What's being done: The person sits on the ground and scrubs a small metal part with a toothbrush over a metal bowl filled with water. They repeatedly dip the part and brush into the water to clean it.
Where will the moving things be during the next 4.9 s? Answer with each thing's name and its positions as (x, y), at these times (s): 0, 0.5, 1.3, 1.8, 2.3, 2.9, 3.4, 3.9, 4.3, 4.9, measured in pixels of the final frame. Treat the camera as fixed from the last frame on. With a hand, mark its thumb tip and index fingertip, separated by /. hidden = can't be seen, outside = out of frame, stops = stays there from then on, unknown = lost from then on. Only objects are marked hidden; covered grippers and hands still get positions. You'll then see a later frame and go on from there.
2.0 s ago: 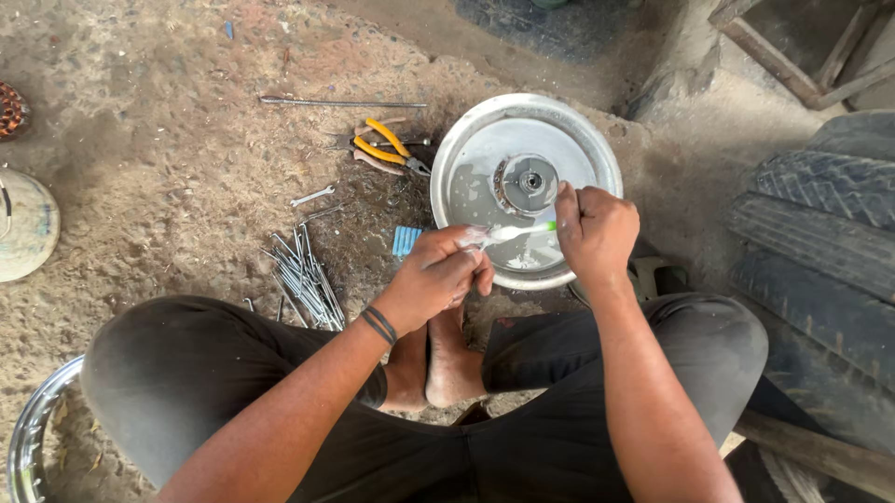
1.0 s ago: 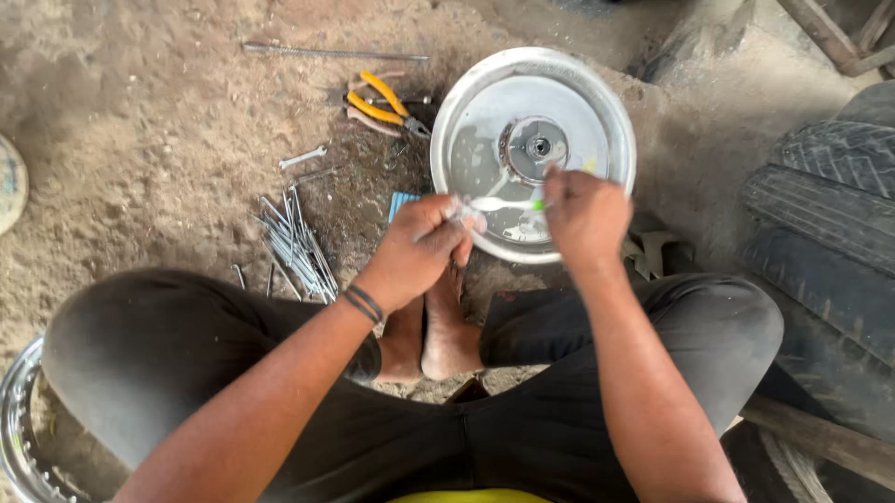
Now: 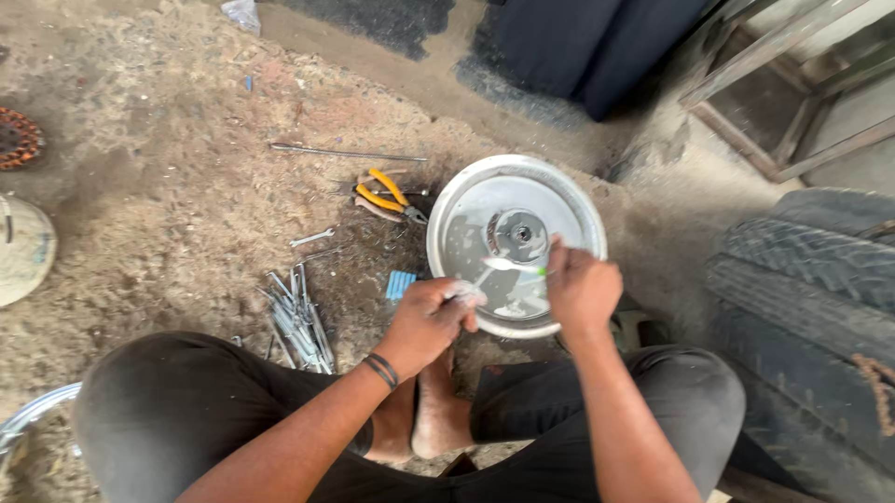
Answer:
green and white toothbrush: (534, 270) (524, 271) (514, 285) (545, 256) (541, 269) (508, 275) (500, 258) (498, 271) (496, 260) (503, 264)
thin metal wheel spoke: (478, 279) (480, 272) (488, 274) (475, 262) (472, 265) (460, 287) (470, 230) (465, 228) (463, 237) (460, 253)
left hand: (471, 294)/(479, 302) (472, 290)/(465, 295) (471, 292)/(461, 301) (455, 283)/(464, 294) (444, 286)/(456, 281) (458, 271)/(467, 270) (439, 261)/(444, 280) (439, 264)/(447, 269) (434, 265)/(438, 265) (444, 289)/(453, 301)
right hand: (554, 238)/(558, 268) (542, 241)/(545, 273) (535, 256)/(535, 269) (563, 231)/(564, 272) (506, 271)/(507, 254) (464, 290)/(462, 298) (502, 267)/(510, 262) (495, 278)/(497, 275) (498, 271)/(504, 270) (502, 274)/(513, 277)

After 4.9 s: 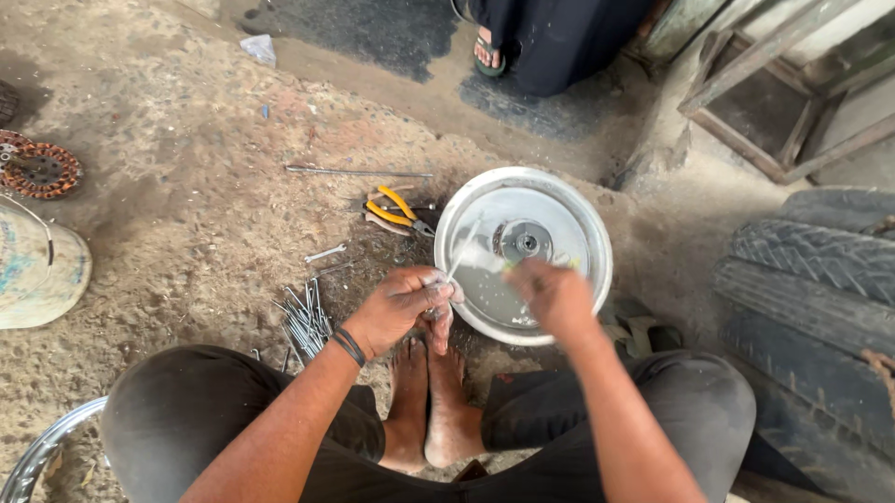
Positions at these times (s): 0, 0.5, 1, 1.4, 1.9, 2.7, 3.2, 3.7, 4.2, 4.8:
green and white toothbrush: (503, 265) (504, 270) (435, 312) (422, 311) (508, 270) (541, 270) (532, 272) (522, 269) (563, 266) (517, 281)
thin metal wheel spoke: (460, 256) (415, 226) (413, 247) (416, 250) (443, 303) (481, 294) (482, 295) (477, 299) (474, 294) (473, 287)
left hand: (446, 291)/(455, 303) (418, 264)/(429, 253) (416, 255)/(429, 253) (412, 263)/(425, 256) (462, 277)/(460, 276) (487, 280)/(498, 261) (485, 277)/(499, 260) (486, 279)/(495, 271) (484, 280)/(495, 266) (483, 283)/(494, 263)
right hand: (502, 276)/(514, 278) (518, 289)/(518, 280) (444, 316)/(443, 303) (427, 314)/(426, 303) (518, 286)/(521, 279) (540, 280)/(548, 275) (536, 280)/(544, 278) (534, 280)/(542, 276) (568, 276)/(577, 273) (537, 289)/(544, 284)

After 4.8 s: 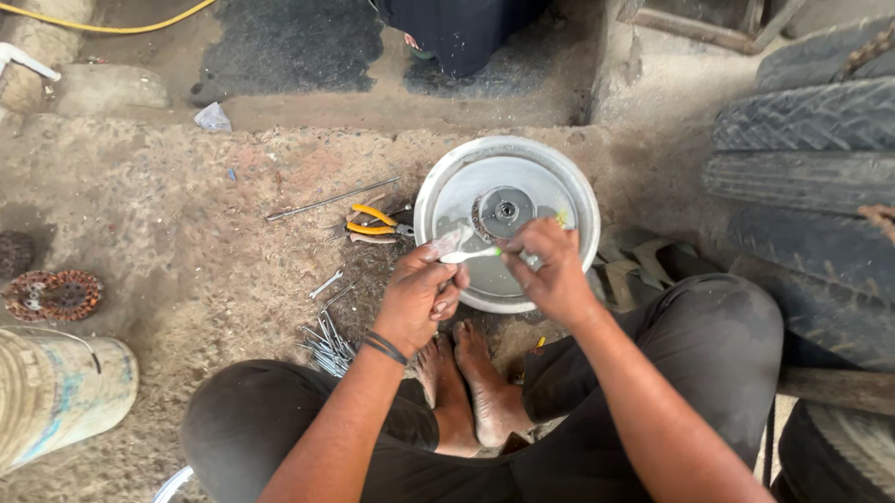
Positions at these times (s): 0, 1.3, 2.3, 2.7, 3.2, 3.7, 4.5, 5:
green and white toothbrush: (489, 253) (502, 248) (535, 197) (508, 251) (542, 235) (498, 201) (535, 243) (535, 241)
thin metal wheel spoke: (450, 272) (443, 257) (478, 230) (483, 234) (452, 253) (439, 235) hidden hidden
left hand: (456, 266)/(463, 244) (446, 244)/(450, 263) (460, 266)/(467, 271) (446, 267)/(446, 261) (437, 261)/(437, 259) (459, 248)/(458, 247) (491, 243)/(478, 234) (496, 253)/(491, 256)
right hand: (512, 253)/(515, 247) (514, 249)/(518, 242) (541, 210)/(553, 202) (512, 259)/(521, 244) (531, 246)/(533, 256) (484, 226)/(472, 222) (523, 260)/(526, 265) (524, 257)/(526, 260)

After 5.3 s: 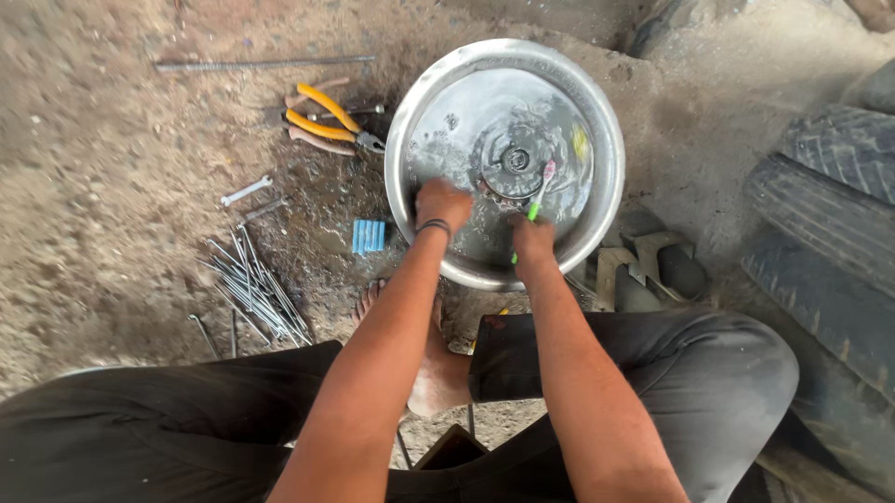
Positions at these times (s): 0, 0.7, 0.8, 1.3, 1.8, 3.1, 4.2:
green and white toothbrush: (537, 203) (500, 197) (499, 197) (503, 206) (503, 211) (482, 219) (522, 224)
thin metal wheel spoke: hidden (479, 162) (482, 161) (435, 158) (466, 189) hidden hidden
left hand: (469, 193)/(457, 199) (477, 186)/(480, 189) (478, 187)/(484, 189) (438, 148)/(446, 144) (456, 167)/(462, 161) (272, 267)/(262, 271) (423, 248)/(428, 243)
right hand: (512, 213)/(511, 218) (472, 213)/(476, 212) (471, 213)/(473, 212) (478, 226)/(482, 227) (482, 227)/(483, 229) (470, 238)/(495, 214) (490, 246)/(487, 249)

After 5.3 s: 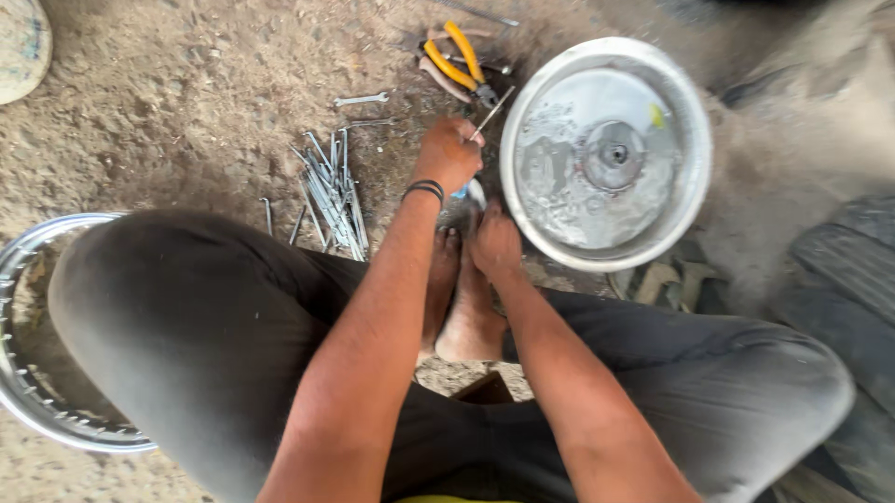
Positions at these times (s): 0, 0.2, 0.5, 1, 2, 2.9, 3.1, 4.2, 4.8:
green and white toothbrush: (482, 207) (475, 193) (462, 206) (668, 239) (708, 249) (658, 254) (737, 255) (726, 262) (728, 256)
thin metal wheel spoke: (488, 117) (486, 124) (498, 101) (587, 201) (603, 249) (624, 251) (618, 255) (636, 254) (643, 256)
left hand: (472, 142)/(480, 140) (467, 152)/(477, 150) (470, 132)/(486, 123) (559, 214)/(572, 220) (594, 270)/(622, 235) (613, 284)/(633, 238) (608, 284)/(616, 252) (607, 261)/(585, 251) (612, 264)/(592, 256)
right hand: (474, 211)/(488, 213) (460, 196)/(489, 181) (449, 208)/(468, 215) (669, 264)/(670, 236) (704, 260)/(719, 250) (678, 267)/(693, 260) (707, 260)/(723, 257) (710, 258)/(718, 253) (717, 252)/(731, 245)

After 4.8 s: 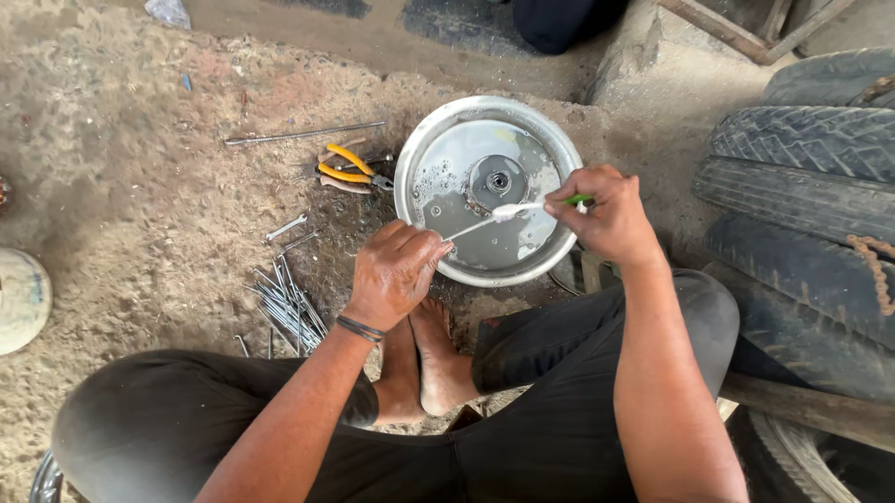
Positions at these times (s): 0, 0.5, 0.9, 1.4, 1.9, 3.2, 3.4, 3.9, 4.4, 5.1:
green and white toothbrush: (545, 205) (511, 214) (529, 206) (536, 197) (522, 211) (492, 214) (498, 216) (511, 205) (511, 199) (507, 234)
thin metal wheel spoke: (466, 232) (468, 229) (470, 238) (471, 235) (463, 235) (452, 226) (457, 219) (455, 238) (457, 233) (435, 286)
left hand: (447, 247)/(432, 248) (439, 238)/(446, 251) (446, 253)/(451, 266) (444, 253)/(445, 267) (449, 249)/(455, 253) (443, 242)/(451, 263) (441, 245)/(453, 263) (438, 244)/(446, 266) (443, 251)/(462, 270) (451, 254)/(459, 238)
right hand: (539, 206)/(542, 197) (521, 224)/(526, 213) (530, 214)/(539, 201) (530, 212)/(538, 201) (516, 223)/(521, 214) (499, 217)/(504, 211) (506, 217)/(512, 213) (505, 218)/(515, 210) (513, 204)/(521, 205) (504, 200)/(518, 226)

